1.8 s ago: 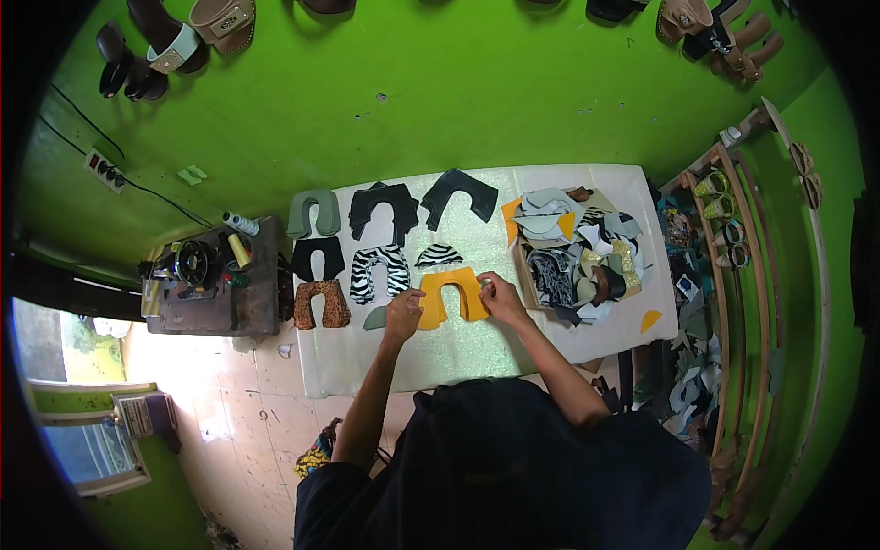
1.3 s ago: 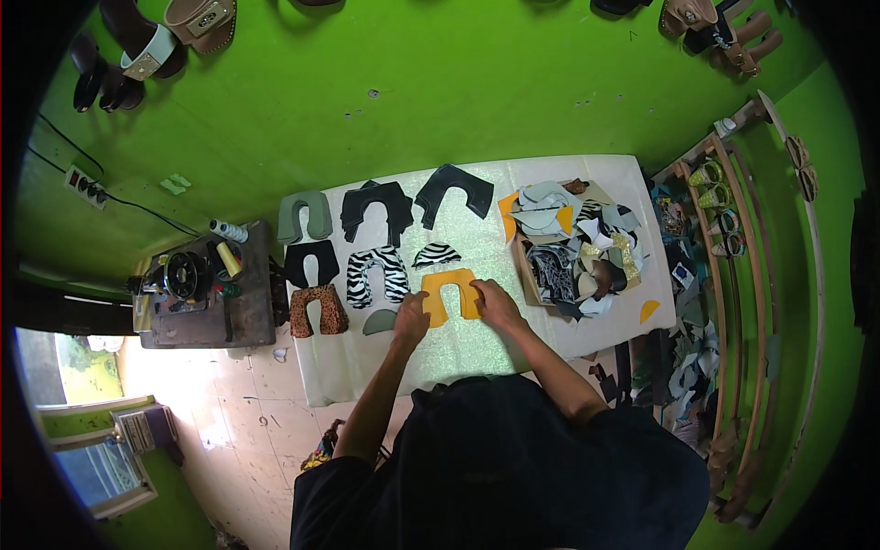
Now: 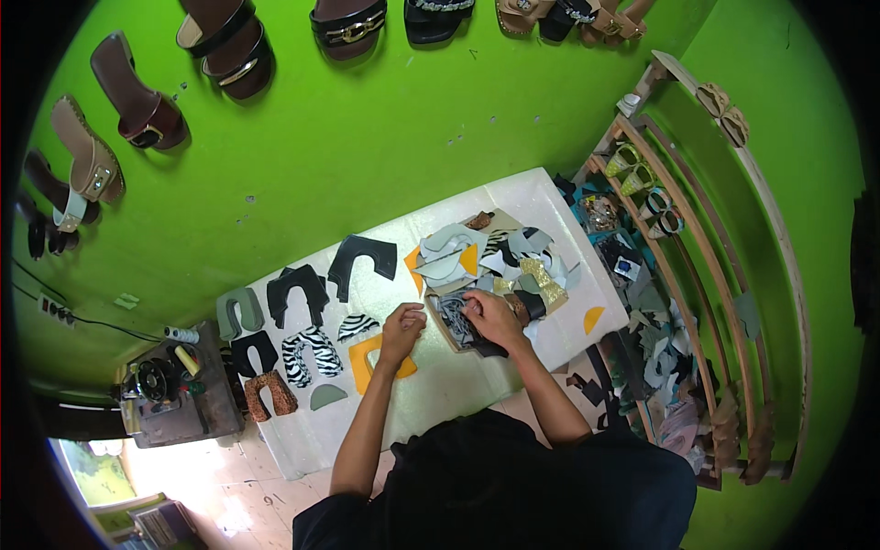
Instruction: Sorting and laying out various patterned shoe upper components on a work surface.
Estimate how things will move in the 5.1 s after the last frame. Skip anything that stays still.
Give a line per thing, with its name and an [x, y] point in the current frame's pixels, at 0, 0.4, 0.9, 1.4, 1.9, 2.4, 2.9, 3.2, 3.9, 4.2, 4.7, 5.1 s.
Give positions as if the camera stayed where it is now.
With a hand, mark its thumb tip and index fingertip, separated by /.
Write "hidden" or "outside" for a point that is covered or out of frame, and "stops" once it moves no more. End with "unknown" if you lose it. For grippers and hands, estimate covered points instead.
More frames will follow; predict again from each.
yellow U-shaped shoe upper: [414, 264] [414, 264] [414, 262] [422, 254] [480, 284] [404, 308] [425, 278] [429, 250] [454, 255] [435, 310] [388, 350] [377, 347]
yellow half-moon piece: [469, 258] [469, 258] [469, 260] [486, 269] [487, 278] stops
left hand: [425, 319]/[424, 309] [415, 288]/[413, 284] [420, 285]/[406, 280] [420, 265]/[416, 259] [469, 303]/[474, 296] [413, 308]/[413, 302] [416, 290]/[414, 286] [417, 275]/[411, 266] [432, 294]/[425, 285] [404, 348]/[400, 339] [371, 389]/[362, 378] [359, 378]/[356, 365]
right hand: [466, 312]/[468, 298] [463, 277]/[464, 265] [468, 282]/[470, 272] [497, 274]/[499, 273] [504, 256]/[502, 254] [463, 278]/[457, 267] [490, 237]/[491, 238] [483, 254]/[481, 250] [490, 265]/[486, 259] [468, 319]/[465, 310] [429, 356]/[420, 349] [415, 357]/[401, 344]

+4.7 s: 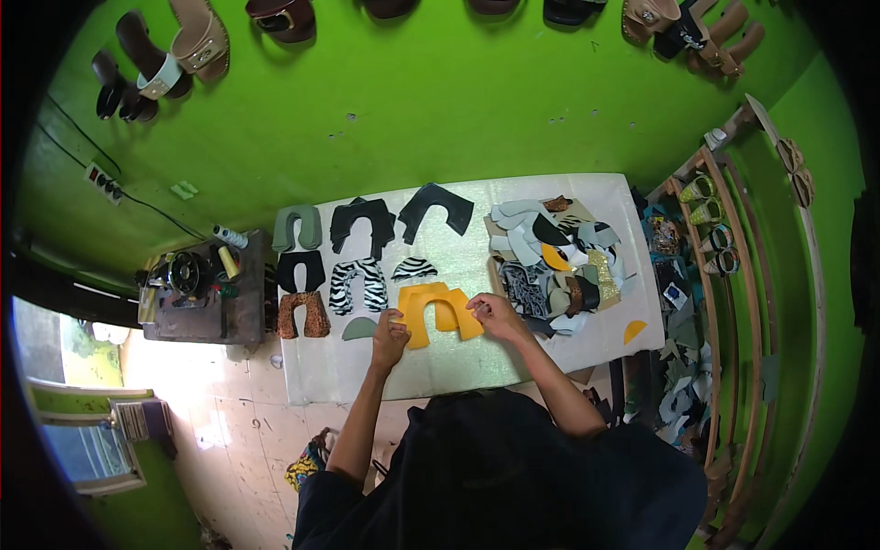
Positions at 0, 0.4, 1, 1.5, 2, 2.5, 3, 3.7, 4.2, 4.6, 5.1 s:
stack of black-and-grey patterned uppers with pale backs: [524, 287] [524, 287] [524, 287] [524, 287] [524, 287] [524, 287] [524, 287] [524, 287] [524, 287] [515, 284] [549, 261]
gold glitter shoe upper: [604, 274] [604, 274] [604, 274] [604, 274] [604, 274] [598, 262] [576, 276] hidden hidden hidden hidden
left hand: [408, 334]/[404, 320] [399, 321]/[400, 306] [406, 331]/[402, 308] [440, 305]/[438, 293] [502, 307]/[502, 284] [504, 301]/[511, 284] [540, 300]/[541, 281] [517, 309]/[521, 299] [517, 307]/[524, 297] [498, 304]/[500, 282] [509, 268]/[506, 249]
right hand: [476, 316]/[469, 307] [461, 315]/[451, 299] [453, 324]/[450, 302] [485, 311]/[485, 296] [549, 308]/[556, 290] [591, 282]/[589, 271] [590, 280]/[601, 264] [550, 283]/[550, 278] [561, 274]/[563, 265] [516, 300]/[527, 280] [566, 259]/[569, 252]

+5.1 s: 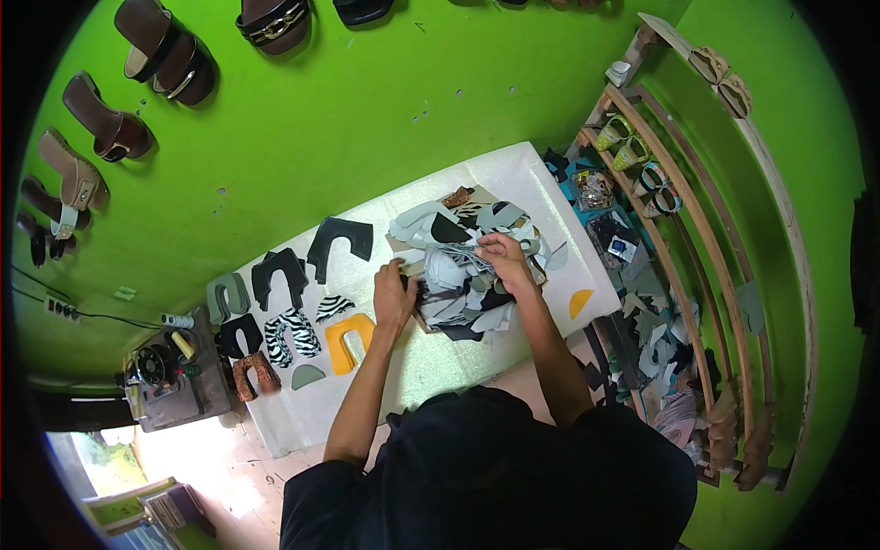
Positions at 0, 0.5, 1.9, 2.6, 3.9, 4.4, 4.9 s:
stack of black-and-grey patterned uppers with pale backs: [451, 264] [461, 265] [447, 265] [450, 261] [427, 254] [428, 276] [407, 268]
gold glitter shoe upper: hidden hidden hidden hidden [492, 249] [491, 252] [525, 265]
left hand: [414, 283]/[405, 265] [434, 295]/[421, 267] [462, 313]/[464, 287] [412, 309]/[397, 286] [421, 269]/[414, 253] [415, 289]/[390, 261] [449, 280]/[443, 269]
right hand: [471, 256]/[474, 246] [489, 256]/[488, 245] [488, 281]/[498, 256] [497, 293]/[507, 260] [497, 269]/[502, 245] [493, 299]/[494, 288] [499, 271]/[500, 265]

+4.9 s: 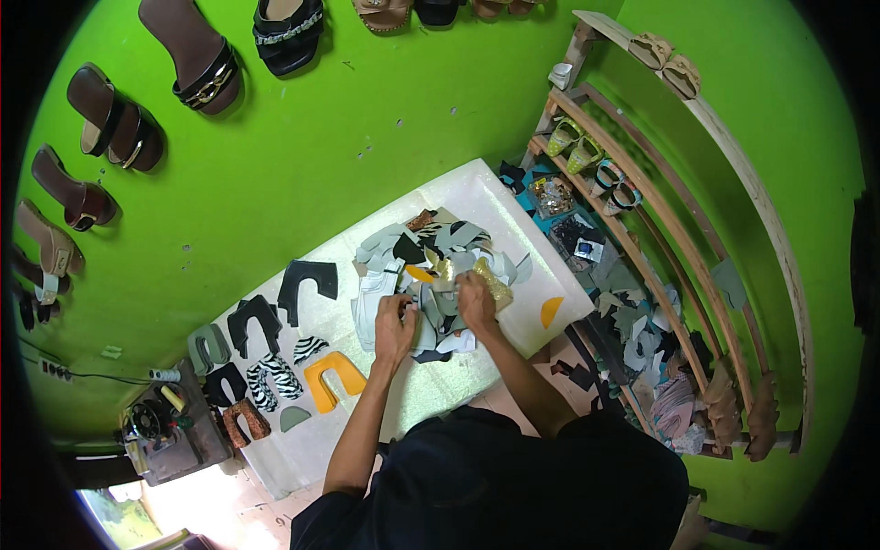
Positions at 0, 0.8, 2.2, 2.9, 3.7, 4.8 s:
gold glitter shoe upper: [492, 283] [480, 265] hidden hidden hidden hidden
left hand: [415, 310]/[408, 299] [429, 324]/[432, 305] [415, 318]/[417, 315] [407, 312]/[408, 305] [419, 303]/[419, 296] [405, 310]/[405, 306]
right hand: [467, 293]/[468, 287] [477, 296]/[480, 280] [445, 320]/[434, 305] [453, 295]/[444, 283] [466, 270]/[471, 260] [461, 256]/[467, 245]

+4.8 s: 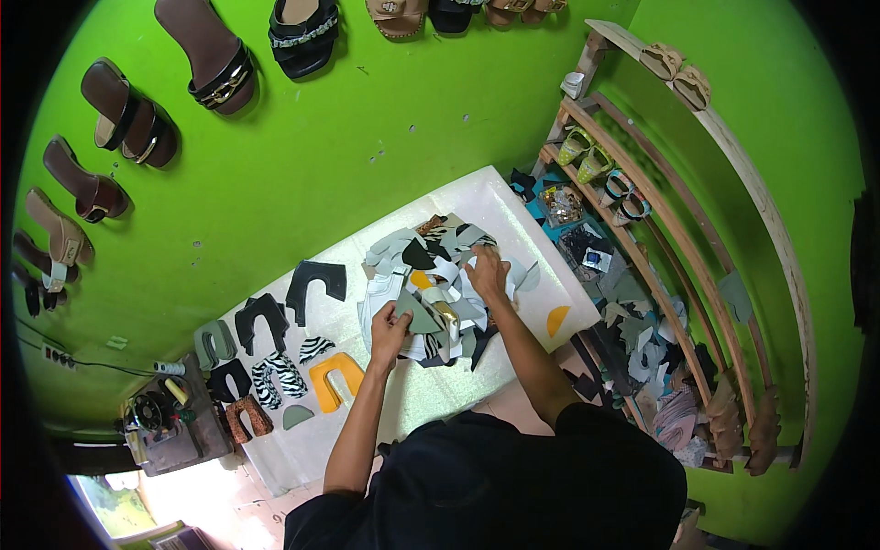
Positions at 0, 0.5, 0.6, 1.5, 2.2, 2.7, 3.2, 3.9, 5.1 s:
left hand: [411, 315]/[412, 311] [414, 317]/[415, 315] [415, 316]/[416, 314] [413, 315]/[415, 313] [415, 313]/[412, 309] [416, 312]/[416, 310] [414, 313]/[415, 309] [412, 310]/[413, 307] [401, 320]/[394, 309]
right hand: [468, 264]/[474, 253] [471, 274]/[479, 263] [475, 274]/[485, 261] [479, 285]/[485, 268] [491, 273]/[494, 267] [490, 271]/[489, 257] [480, 278]/[484, 267] [445, 301]/[446, 291] [433, 317]/[428, 308]

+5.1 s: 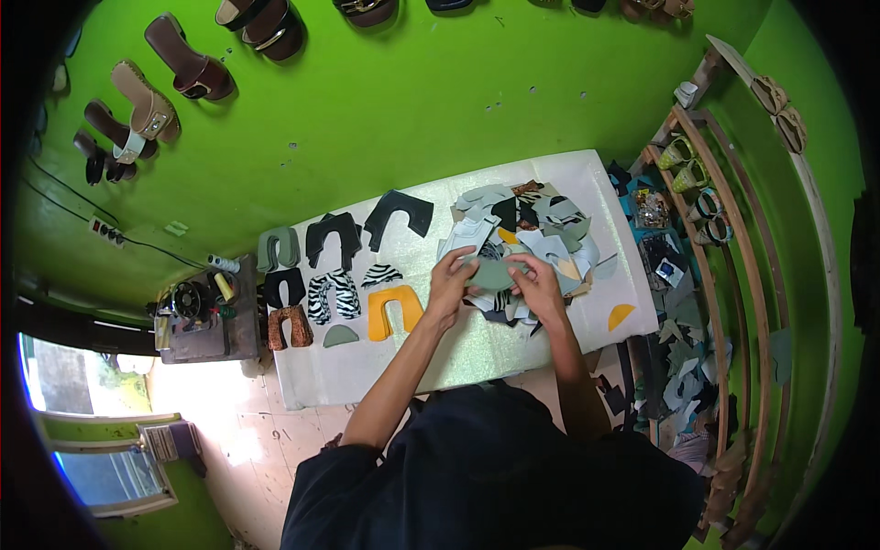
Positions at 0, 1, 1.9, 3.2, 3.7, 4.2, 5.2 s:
stack of black-and-grey patterned uppers with pale backs: [466, 238] [466, 238] [466, 238] [495, 240] [502, 233] [444, 212] [429, 223]
pale grey stack of uppers: hidden hidden hidden [480, 288] [480, 288] [480, 288] [456, 276]
left hand: [479, 263]/[474, 252] [480, 274]/[477, 271] [484, 279]/[480, 267] [490, 243]/[493, 235] [471, 245]/[466, 227] [423, 224]/[417, 205] [409, 236]/[403, 218]
right hand: [510, 270]/[508, 260] [523, 279]/[524, 268] [536, 259]/[537, 248] [506, 264]/[514, 241] [537, 241]/[543, 230] [510, 260]/[517, 249] [474, 297]/[476, 276]

